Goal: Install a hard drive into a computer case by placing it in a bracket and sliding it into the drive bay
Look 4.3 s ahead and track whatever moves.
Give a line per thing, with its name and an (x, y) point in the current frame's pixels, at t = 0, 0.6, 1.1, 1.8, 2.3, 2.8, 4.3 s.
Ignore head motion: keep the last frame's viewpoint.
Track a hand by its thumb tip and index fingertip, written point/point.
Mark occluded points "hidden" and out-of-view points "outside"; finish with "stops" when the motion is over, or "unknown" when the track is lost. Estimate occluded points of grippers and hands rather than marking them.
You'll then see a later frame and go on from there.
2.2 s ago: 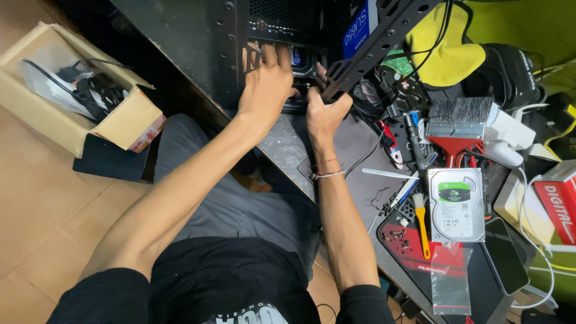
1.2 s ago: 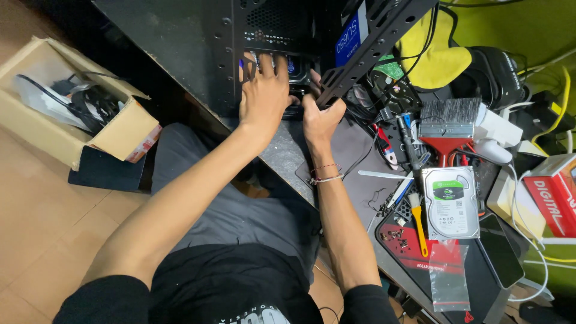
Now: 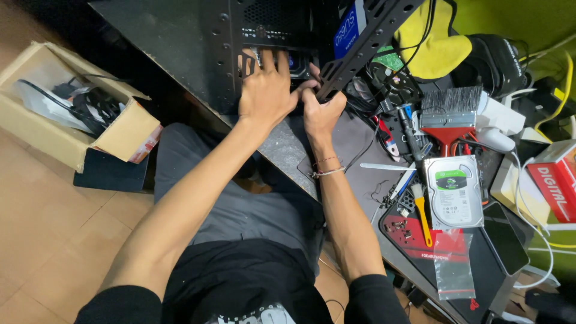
hard drive with blue and white label: (283, 64) (287, 60) (287, 60) (288, 62) (287, 62) (269, 62) (263, 57)
black open computer case: (292, 41) (292, 33) (290, 33) (291, 37) (287, 28) (289, 20) (285, 27)
left hand: (317, 80)/(276, 56) (320, 59)/(271, 78) (322, 62)/(279, 77) (319, 55)/(285, 57) (316, 62)/(279, 63) (299, 89)/(289, 61) (239, 101)/(219, 95)
right hand: (310, 88)/(312, 64) (308, 90)/(310, 90) (307, 90)/(314, 100) (308, 92)/(312, 90) (304, 88)/(308, 96) (306, 88)/(309, 68) (308, 86)/(313, 90)

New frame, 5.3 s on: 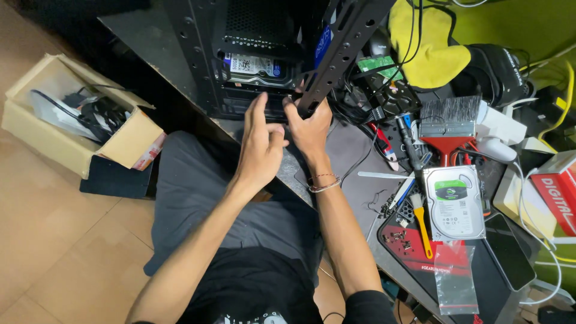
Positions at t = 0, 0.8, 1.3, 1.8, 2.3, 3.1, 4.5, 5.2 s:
hard drive with blue and white label: (256, 67) (256, 67) (256, 67) (255, 66) (267, 69) (275, 71) (271, 68) (259, 71)
black open computer case: (268, 43) (268, 55) (266, 55) (265, 49) (269, 45) (271, 48) (275, 47) (278, 41)
left hand: (275, 134)/(264, 96) (279, 122)/(241, 88) (277, 115)/(233, 86) (290, 111)/(288, 85) (291, 63)/(258, 71) (297, 68)/(263, 80) (295, 83)/(248, 61) (238, 108)/(201, 93)
right hand: (286, 99)/(298, 95) (291, 101)/(300, 104) (291, 103)/(299, 104) (291, 100)/(299, 98) (290, 106)/(294, 101) (294, 103)/(306, 113) (293, 104)/(299, 75) (292, 94)/(298, 80)

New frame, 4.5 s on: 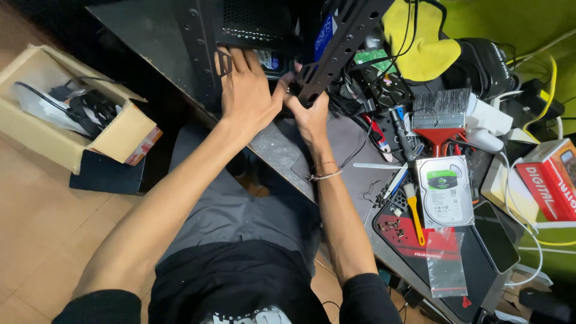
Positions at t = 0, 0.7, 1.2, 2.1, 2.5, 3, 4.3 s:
hard drive with blue and white label: (266, 61) (254, 64) (254, 65) (256, 62) (258, 65) (263, 65) (256, 63)
left hand: (291, 76)/(244, 54) (235, 101)/(199, 86) (223, 79)/(192, 51) (223, 78)/(194, 51) (225, 79)/(198, 55) (225, 82)/(197, 57) (188, 85)/(200, 62)
right hand: (290, 97)/(295, 68) (288, 88)/(293, 73) (275, 100)/(288, 89) (283, 109)/(290, 100) (294, 120)/(299, 111) (305, 122)/(310, 116) (273, 95)/(288, 98)

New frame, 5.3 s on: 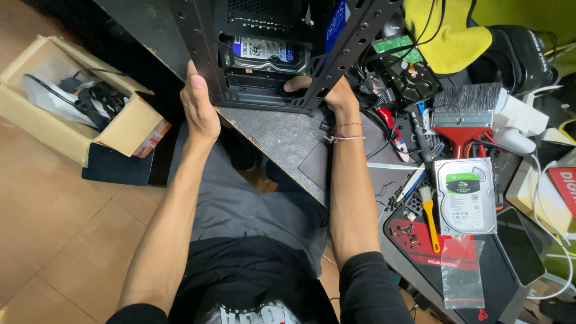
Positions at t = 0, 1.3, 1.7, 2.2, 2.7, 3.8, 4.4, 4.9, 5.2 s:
hard drive with blue and white label: (267, 53) (261, 53) (259, 52) (261, 51) (262, 51) (254, 50) (230, 43) (227, 47) (244, 50)
black open computer case: (275, 34) (275, 35) (272, 36) (272, 36) (270, 38) (282, 15) outside outside outside
left hand: (194, 80)/(192, 58) (194, 79)/(191, 58) (194, 79)/(190, 58) (193, 78)/(190, 54) (157, 60)/(213, 55) (137, 24)/(206, 2) (143, 16)/outside (152, 25)/(178, 3) (157, 26)/(186, 4)
right hand: (286, 89)/(292, 89) (300, 76)/(312, 71) (302, 69)/(316, 66) (304, 65)/(322, 64) (308, 57)/(328, 59) (306, 55)/(329, 60) (288, 61)/(314, 65) (281, 62)/(283, 34) (294, 64)/(312, 59)

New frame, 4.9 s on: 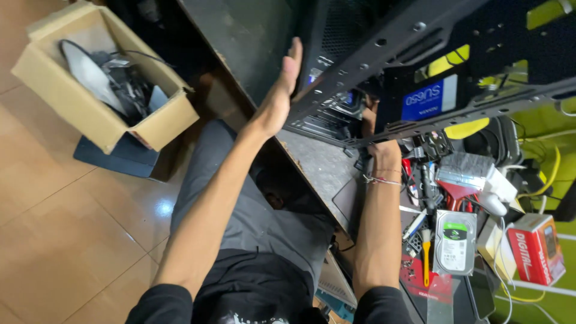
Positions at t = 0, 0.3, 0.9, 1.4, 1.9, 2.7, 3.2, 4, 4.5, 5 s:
hard drive with blue and white label: (339, 95) (343, 97) (343, 98) (344, 99) (345, 99) (308, 56) (308, 56) (308, 56) (308, 56) (304, 53)
black open computer case: (392, 59) (392, 62) (388, 70) (381, 81) (381, 79) (353, 68) (328, 45) (333, 46) (332, 42) (334, 39)
left hand: (286, 62)/(288, 38) (291, 64)/(296, 41) (296, 73)/(293, 43) (292, 70)/(299, 48) (292, 77)/(303, 50) (300, 100)/(293, 55) (276, 60)/(273, 13) (347, 87)/(277, 41) (317, 87)/(265, 42) (268, 88)/(265, 42)
right hand: (353, 108)/(363, 87) (357, 109)/(375, 110) (360, 114)/(369, 93) (355, 126)/(365, 94) (351, 126)/(365, 94) (345, 124)/(365, 120) (344, 123)/(349, 94) (346, 122)/(347, 98) (352, 107)/(352, 97) (327, 98)/(330, 92)

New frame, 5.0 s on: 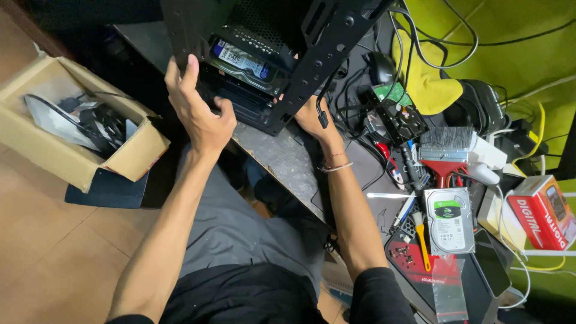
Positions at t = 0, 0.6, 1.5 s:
left hand: (213, 102)/(191, 61) (215, 101)/(192, 61) (222, 101)/(180, 57)

